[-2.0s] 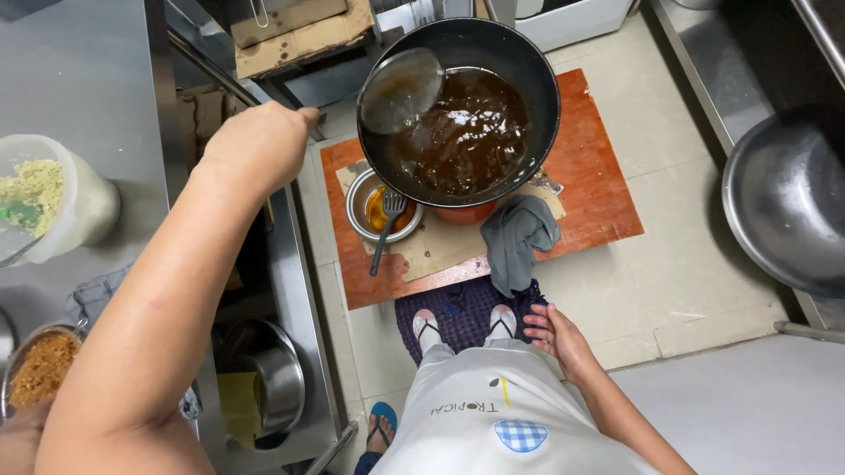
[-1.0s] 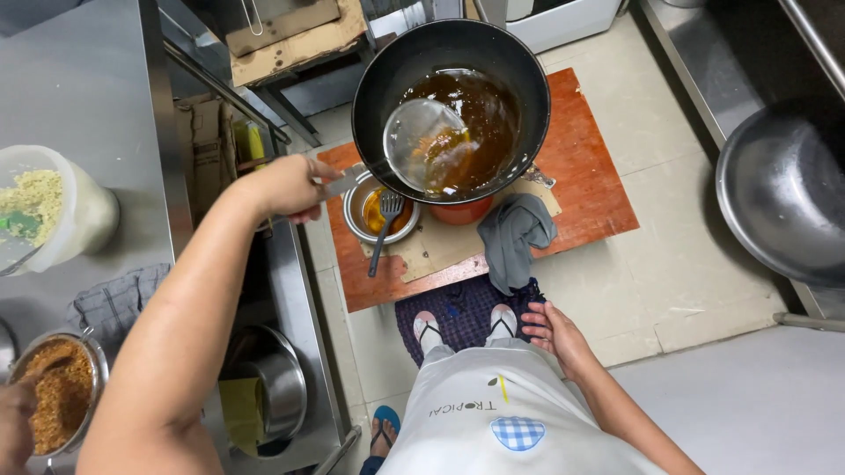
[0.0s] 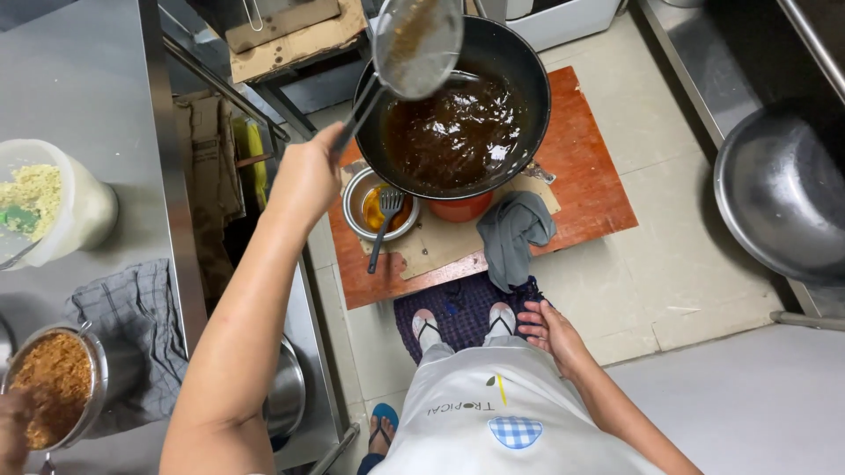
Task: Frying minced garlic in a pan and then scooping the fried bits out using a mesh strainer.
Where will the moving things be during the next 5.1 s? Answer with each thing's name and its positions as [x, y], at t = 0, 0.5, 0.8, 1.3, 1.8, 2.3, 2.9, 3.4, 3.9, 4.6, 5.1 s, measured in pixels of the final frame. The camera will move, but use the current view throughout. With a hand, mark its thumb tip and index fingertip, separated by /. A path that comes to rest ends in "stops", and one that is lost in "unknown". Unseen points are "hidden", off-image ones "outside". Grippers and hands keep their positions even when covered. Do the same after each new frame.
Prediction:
metal mesh strainer with handle: [416, 46] [407, 71] [422, 74] [385, 78] [444, 144] [468, 99] [434, 129] [427, 132] [433, 121] [417, 121] [410, 98]
left hand: [335, 162]/[345, 129] [350, 169]/[354, 146] [362, 170]/[367, 149] [293, 166]/[310, 138] [352, 202]/[361, 191] [367, 192]/[383, 170] [316, 195]/[341, 177] [291, 184]/[323, 170] [284, 160]/[319, 145] [256, 139]/[295, 127] [259, 117]/[294, 103]
right hand: [544, 301]/[525, 305] [547, 305]/[528, 308] [544, 303]/[526, 306] [541, 301]/[524, 305] [542, 303]/[524, 307] [542, 318]/[524, 325] [528, 320]/[511, 328] [524, 322]/[508, 330] [526, 326]/[509, 332] [526, 330]/[509, 336] [530, 332]/[513, 336]

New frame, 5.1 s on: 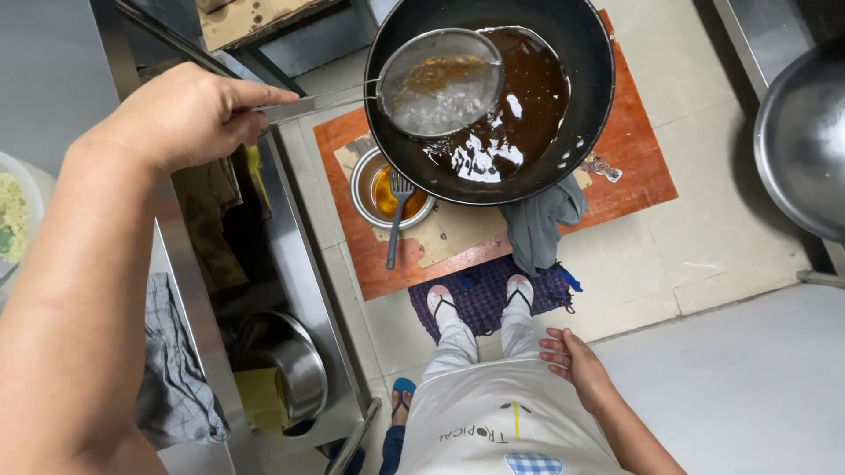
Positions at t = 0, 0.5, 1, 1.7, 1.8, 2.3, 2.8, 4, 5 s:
metal mesh strainer with handle: [437, 83] [413, 34] [410, 65] [510, 134] [522, 119] [518, 110] [527, 106] [511, 69] [420, 19]
left hand: [252, 123]/[293, 100] [285, 123]/[322, 87] [304, 158]/[327, 140] [400, 217]/[411, 190] [409, 214]/[421, 185] [419, 218]/[429, 191] [423, 222]/[436, 190] [418, 178]/[425, 153] [308, 170]/[331, 107]
right hand: [569, 330]/[547, 331] [576, 301]/[557, 309] [585, 305]/[562, 308] [595, 308]/[572, 311] [596, 309]/[573, 311] [600, 316]/[576, 318] [592, 314]/[569, 318] [596, 311]/[571, 314] [586, 313]/[563, 315]

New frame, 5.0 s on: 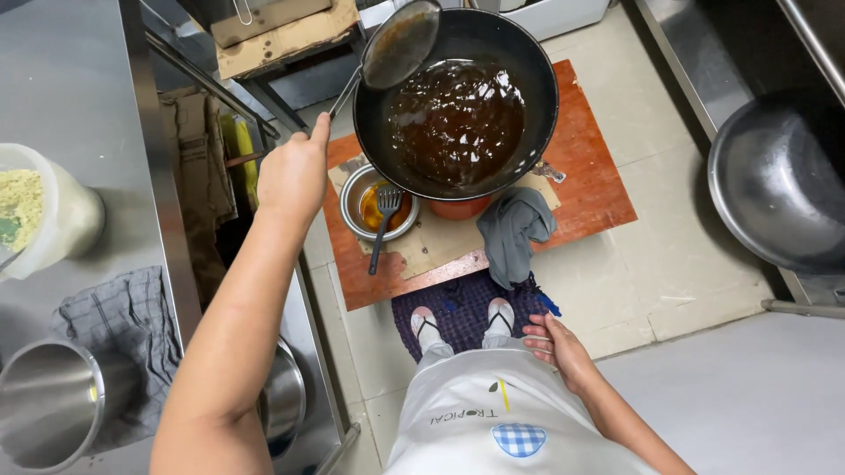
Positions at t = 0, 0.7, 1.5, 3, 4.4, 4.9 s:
metal mesh strainer with handle: [399, 46] [452, 138] [403, 32] [392, 59] [440, 64] [412, 50]
left hand: [299, 166]/[322, 114] [361, 208]/[368, 190] [313, 166]/[332, 114] [330, 167]/[331, 135] [357, 180]/[362, 152] [321, 167]/[346, 120]

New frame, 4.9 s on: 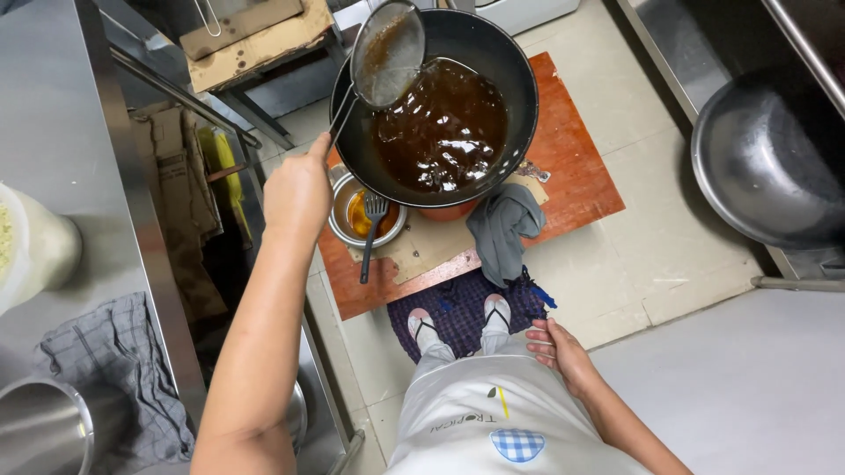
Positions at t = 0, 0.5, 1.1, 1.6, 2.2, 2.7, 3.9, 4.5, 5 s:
metal mesh strainer with handle: [387, 55] [452, 85] [416, 89] [426, 141] [411, 86] [410, 141] [376, 58] [464, 89] [406, 24]
left hand: [302, 181]/[324, 131] [379, 186]/[387, 158] [321, 206]/[335, 169] [333, 234]/[346, 205] [306, 203]/[326, 167] [286, 201]/[318, 175] [298, 180]/[315, 140] [394, 193]/[396, 167] [348, 168]/[344, 132]

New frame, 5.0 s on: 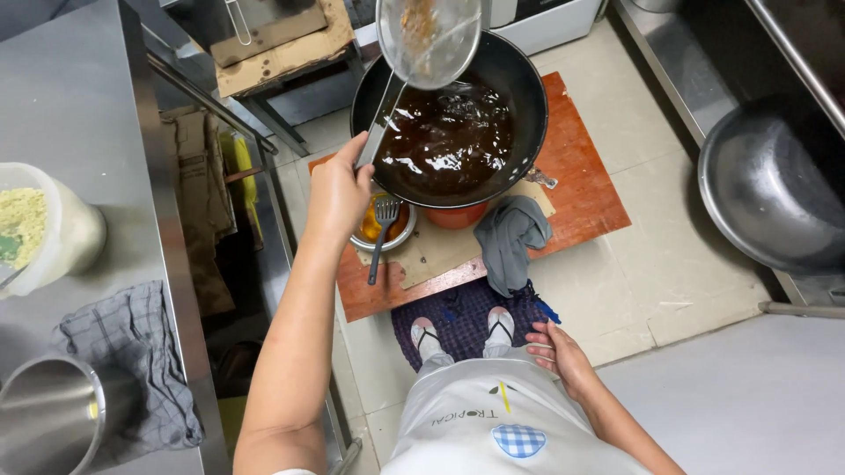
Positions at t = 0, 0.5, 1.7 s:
metal mesh strainer with handle: [428, 36] [407, 56] [420, 94]
left hand: [366, 167]/[365, 134] [352, 176]/[363, 143] [370, 217]/[368, 193]
right hand: [551, 320]/[532, 326] [550, 322]/[532, 328] [531, 325]/[514, 331]

